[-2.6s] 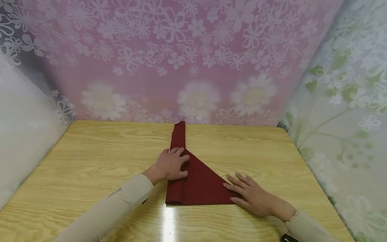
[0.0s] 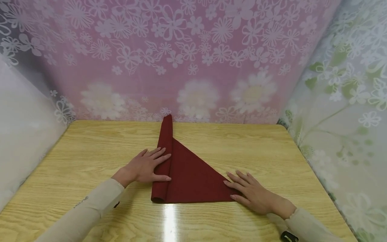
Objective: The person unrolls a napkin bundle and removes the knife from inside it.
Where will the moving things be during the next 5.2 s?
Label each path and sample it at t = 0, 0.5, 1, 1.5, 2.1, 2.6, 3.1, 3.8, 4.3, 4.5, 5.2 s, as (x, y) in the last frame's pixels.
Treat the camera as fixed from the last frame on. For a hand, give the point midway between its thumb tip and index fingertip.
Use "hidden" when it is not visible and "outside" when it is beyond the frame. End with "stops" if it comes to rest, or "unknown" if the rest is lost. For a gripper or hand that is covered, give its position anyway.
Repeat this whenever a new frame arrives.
left hand: (175, 165) (174, 166) (175, 166) (175, 164) (177, 164) (178, 162) (175, 162) (167, 160) (161, 160) (163, 164) unknown

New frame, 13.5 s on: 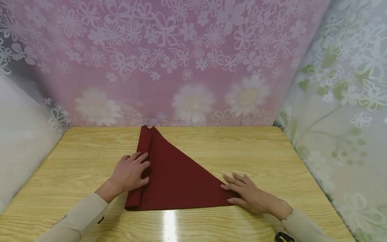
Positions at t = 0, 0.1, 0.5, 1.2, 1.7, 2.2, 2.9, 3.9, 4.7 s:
left hand: (152, 170) (152, 170) (149, 169) (142, 168) (144, 172) (143, 176) (139, 180) (142, 180) (142, 178)

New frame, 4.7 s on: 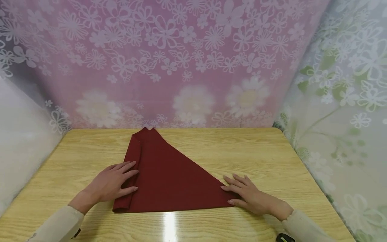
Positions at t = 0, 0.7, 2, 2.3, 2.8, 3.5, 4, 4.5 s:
left hand: (142, 179) (143, 177) (136, 172) (133, 171) (134, 176) stops

